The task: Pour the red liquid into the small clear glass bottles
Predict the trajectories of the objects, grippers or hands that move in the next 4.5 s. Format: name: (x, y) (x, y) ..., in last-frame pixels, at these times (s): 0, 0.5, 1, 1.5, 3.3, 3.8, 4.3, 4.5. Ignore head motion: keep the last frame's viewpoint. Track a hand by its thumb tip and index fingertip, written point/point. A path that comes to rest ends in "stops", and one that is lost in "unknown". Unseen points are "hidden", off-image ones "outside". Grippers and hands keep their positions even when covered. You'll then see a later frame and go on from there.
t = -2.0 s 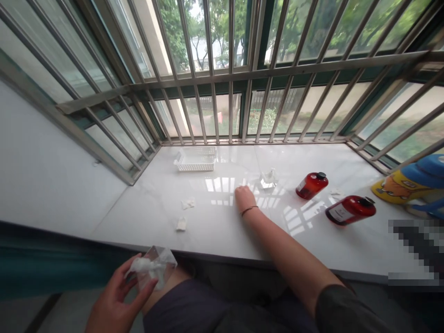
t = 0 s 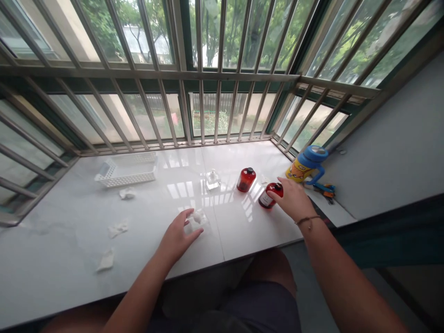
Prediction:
red bottle with white label: (271, 195) (269, 210) (263, 183) (247, 174) stops
square clear glass bottle: (196, 222) (184, 231) (175, 241) (175, 243) (264, 188) (262, 186) (258, 188) (258, 188)
square clear glass bottle: (212, 180) (212, 180) (212, 180) (212, 180) (212, 180) (212, 180) (213, 183) (205, 191)
white pump dispenser head: (195, 218) (183, 227) (174, 236) (175, 238) hidden hidden hidden hidden
left hand: (200, 228)/(194, 212) (188, 237)/(180, 220) (179, 245)/(171, 228) (179, 249)/(173, 231) (162, 288)/(162, 292) unknown
right hand: (270, 190)/(275, 179) (269, 209)/(276, 189) (260, 182)/(269, 164) (245, 172)/(254, 156) (260, 194)/(270, 183) (255, 186)/(264, 175) (207, 174)/(210, 169) (198, 181)/(199, 180)

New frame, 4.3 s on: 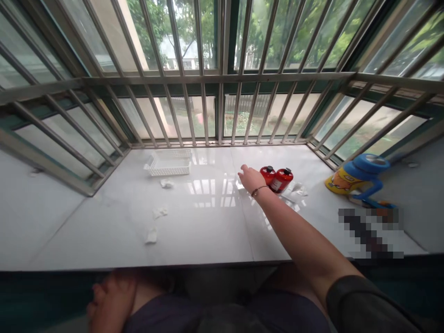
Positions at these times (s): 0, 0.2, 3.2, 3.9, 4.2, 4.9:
red bottle with white label: (267, 176) (267, 176) (267, 176) (267, 176) (267, 176) (248, 205)
square clear glass bottle: (295, 193) (295, 193) hidden (272, 185) (273, 185) (276, 186)
square clear glass bottle: (242, 183) (233, 189) (202, 222) stops
small black bottle cap: (270, 169) (270, 169) (270, 169) (270, 169) (270, 169) (253, 193)
right hand: (239, 173)/(242, 169) (231, 179)/(231, 178) (261, 166)/(260, 159) (278, 178)/(274, 172) (260, 188)/(256, 183) (249, 197)/(249, 194)

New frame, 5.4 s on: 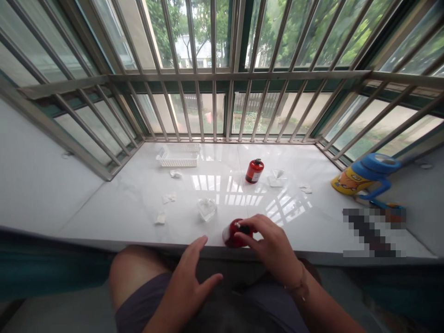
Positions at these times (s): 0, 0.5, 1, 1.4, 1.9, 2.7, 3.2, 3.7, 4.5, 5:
red bottle with white label: (237, 234) (223, 265) (217, 266) (219, 264) (224, 265) (217, 254) (238, 220) (246, 211) (260, 206) (273, 205)
square clear glass bottle: (207, 210) (207, 210) (207, 210) (207, 210) (207, 210) (207, 210) (207, 210) (207, 210) (209, 213) (223, 225)
small black bottle cap: (244, 228) hidden hidden hidden hidden (269, 221) (303, 210) stops
white pump head with tube: (207, 204) (207, 204) (207, 204) (207, 204) (207, 204) (207, 204) (207, 204) (207, 204) (209, 209) (223, 220)
left hand: (212, 269)/(206, 241) (215, 268)/(222, 248) (218, 270)/(218, 248) (217, 267)/(220, 247) (220, 269)/(223, 248) (223, 265)/(217, 238) (244, 231)/(237, 208) (238, 224)/(228, 204) (213, 217)/(207, 203) (226, 235)/(223, 213)
right hand: (239, 233)/(239, 227) (229, 268)/(235, 268) (230, 281)/(222, 260) (231, 275)/(225, 257) (233, 276)/(228, 257) (269, 226)/(268, 226) (299, 211)/(299, 210) (278, 232)/(274, 231) (253, 210)/(268, 190) (263, 217)/(283, 202)

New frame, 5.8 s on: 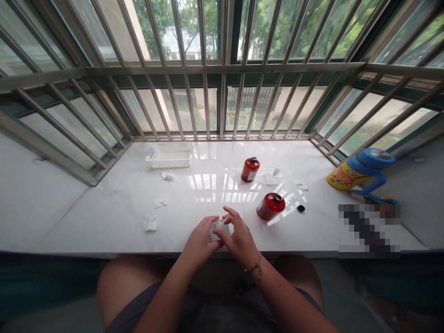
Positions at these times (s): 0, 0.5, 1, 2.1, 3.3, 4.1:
white pump head with tube: (221, 224) (220, 224) (221, 225) (221, 227) (223, 225) (230, 223)
right hand: (218, 231)/(225, 208) (220, 232)/(223, 213) (221, 242)/(231, 211) (217, 245)/(229, 217) (219, 237)/(228, 211) (229, 232)/(239, 211)

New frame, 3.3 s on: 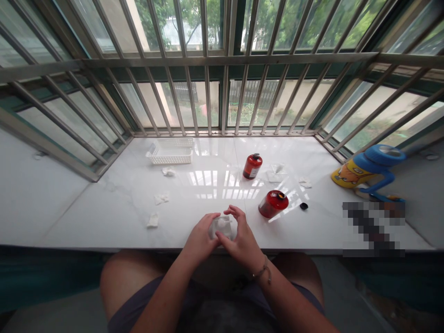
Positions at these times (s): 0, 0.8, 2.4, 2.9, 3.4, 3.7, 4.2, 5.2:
red bottle with white label: (273, 203) (273, 203) (273, 203) (273, 203) (273, 203) (271, 205) (239, 202) (241, 202)
square clear glass bottle: (223, 228) (220, 230) (219, 228) (219, 227) (219, 228) (220, 228) (221, 228) (254, 240)
white pump head with tube: (224, 222) (231, 221) (336, 197) (313, 184) stops
left hand: (220, 236)/(222, 216) (225, 238)/(221, 216) (224, 237)/(220, 216) (223, 236)/(220, 215) (224, 236)/(220, 215) (224, 236)/(220, 215) (224, 241)/(218, 215) (251, 260)/(246, 212)
right hand: (220, 234)/(229, 208) (230, 229)/(241, 208) (324, 194)/(350, 188) (307, 182)/(320, 176) (301, 188)/(306, 179) (265, 212)/(278, 186) (232, 213)/(244, 185) (270, 234)/(248, 219)

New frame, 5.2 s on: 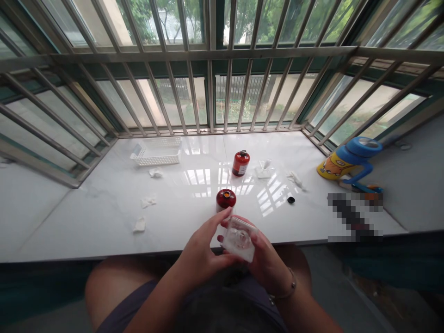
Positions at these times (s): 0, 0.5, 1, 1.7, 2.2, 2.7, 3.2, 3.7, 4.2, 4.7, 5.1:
red bottle with white label: (225, 200) (225, 200) (225, 200) (225, 200) (225, 200) (225, 206) (209, 226) (209, 233) stops
square clear glass bottle: (239, 239) (238, 232) (237, 231) (247, 230) (252, 225) (257, 222) (246, 224) (242, 227) stops
left hand: (237, 259)/(230, 211) (239, 249)/(225, 215) (240, 257)/(217, 210) (245, 256)/(233, 216) (217, 214)/(218, 200) (230, 217)/(223, 195) (213, 238)/(208, 212) (210, 247)/(211, 219) (210, 246)/(210, 219) (212, 247)/(209, 219) (214, 249)/(211, 219)
right hand: (252, 232)/(233, 218) (250, 232)/(237, 212) (247, 233)/(235, 213) (254, 240)/(248, 216) (250, 240)/(255, 213) (249, 233)/(262, 211) (237, 237)/(251, 213) (231, 242)/(243, 214) (229, 242)/(240, 213) stops

